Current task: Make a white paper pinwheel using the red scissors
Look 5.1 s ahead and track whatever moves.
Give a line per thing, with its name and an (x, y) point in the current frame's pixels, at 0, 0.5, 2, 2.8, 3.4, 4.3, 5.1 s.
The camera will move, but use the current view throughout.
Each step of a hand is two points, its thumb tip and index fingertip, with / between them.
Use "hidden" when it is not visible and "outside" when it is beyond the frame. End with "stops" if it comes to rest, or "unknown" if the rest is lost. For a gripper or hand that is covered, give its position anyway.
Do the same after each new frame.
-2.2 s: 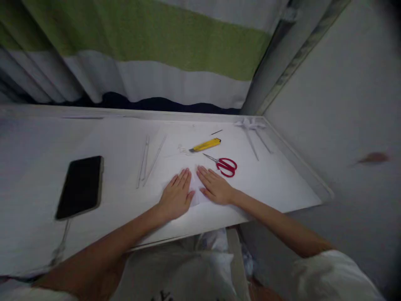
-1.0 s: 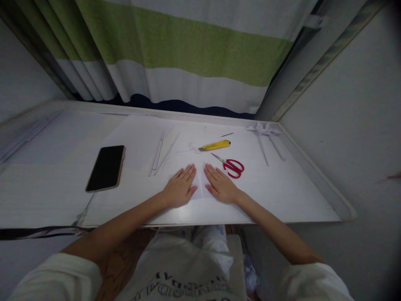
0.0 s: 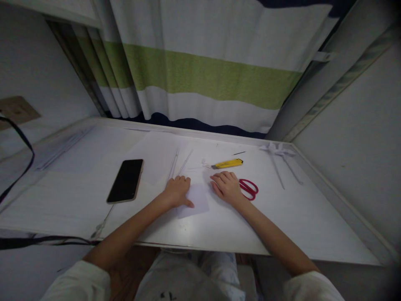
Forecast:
white paper square: (193, 201) (199, 181) (202, 187) (205, 193) (208, 207) stops
left hand: (194, 206)/(190, 187) (202, 182)/(197, 181) (205, 183)/(206, 181) (205, 184)/(206, 187) (211, 198)/(208, 196) (209, 194)/(211, 192) (209, 195)/(211, 193)
right hand: (213, 184)/(210, 179) (210, 185)/(212, 182) (209, 190)/(208, 179) (207, 197)/(212, 194) (208, 191)/(211, 190) (213, 185)/(212, 188) (218, 180)/(214, 185)

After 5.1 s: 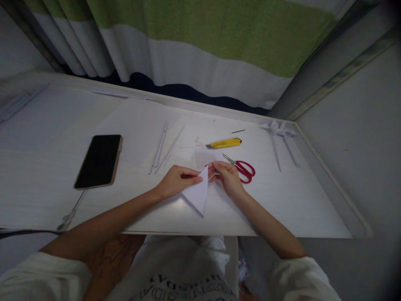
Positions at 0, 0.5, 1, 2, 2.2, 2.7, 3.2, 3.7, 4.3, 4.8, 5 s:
white paper square: (198, 192) (198, 194) (198, 194) (196, 195) (197, 195) (197, 195) (196, 192) (193, 187) (191, 181) stops
left hand: (202, 181)/(204, 177) (203, 182)/(205, 178) (203, 183)/(204, 179) (203, 182)/(203, 180) (203, 182)/(202, 180) (202, 181)/(201, 180) (200, 177)/(199, 177) (198, 171)/(196, 171) (196, 167)/(193, 168) (196, 169)/(193, 169) (194, 166)/(191, 165)
right hand: (213, 163)/(208, 169) (208, 170)/(209, 172) (208, 169)/(209, 171) (205, 170)/(206, 176) (203, 172)/(208, 177) (201, 175)/(207, 183) (201, 175)/(202, 188) (199, 177)/(201, 194) (198, 178)/(201, 195) (195, 182)/(196, 197) (194, 183)/(193, 198)

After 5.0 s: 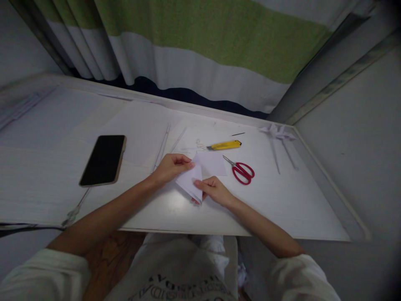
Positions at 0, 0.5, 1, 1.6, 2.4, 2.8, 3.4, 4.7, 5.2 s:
white paper square: (190, 181) (188, 172) (188, 164) (180, 156) (207, 163) (194, 189) (205, 185) (193, 176) (189, 167)
left hand: (196, 166)/(192, 165) (191, 158)/(188, 158) (187, 153)/(184, 154) (177, 142)/(172, 142) (193, 161)/(191, 157) (203, 180)/(191, 188) (204, 177)/(193, 188) (202, 172)/(202, 183) (198, 168)/(201, 173)
right hand: (195, 182)/(193, 198) (195, 181)/(194, 194) (197, 175)/(198, 189) (198, 170)/(197, 181) (224, 158)/(221, 158) (205, 170)/(204, 174) (213, 164)/(211, 171) (226, 160)/(223, 161) (242, 174)/(242, 174)

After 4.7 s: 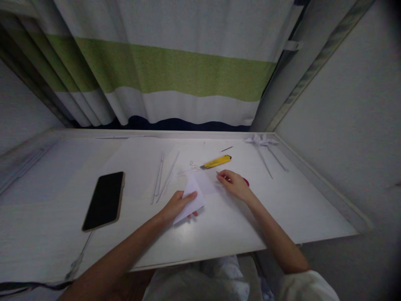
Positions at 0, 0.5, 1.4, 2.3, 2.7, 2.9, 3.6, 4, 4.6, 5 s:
white paper square: (190, 199) (185, 191) (174, 179) (175, 181) stops
red-handled scissors: (236, 181) (232, 183) (203, 189) (205, 195) stops
left hand: (198, 194)/(200, 204) (194, 191)/(198, 195) (182, 180)/(188, 185) (184, 181)/(189, 187) (185, 182)/(191, 189) (186, 183)/(191, 190) (186, 183)/(190, 190) (186, 183)/(190, 191) stops
right hand: (218, 177)/(217, 178) (237, 187)/(237, 187) (211, 192)/(202, 188) (211, 198)/(205, 201) (209, 198)/(205, 200) stops

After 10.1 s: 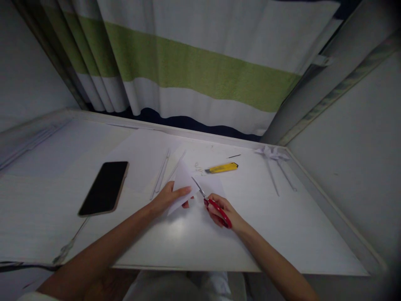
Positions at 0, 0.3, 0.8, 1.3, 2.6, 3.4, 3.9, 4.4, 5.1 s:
white paper square: (183, 184) (183, 187) (182, 192) (182, 193) (181, 195) stops
left hand: (191, 189)/(191, 198) (184, 179)/(187, 190) (186, 183)/(187, 190) (186, 181)/(188, 191) (186, 184)/(184, 196) (188, 186)/(184, 198) stops

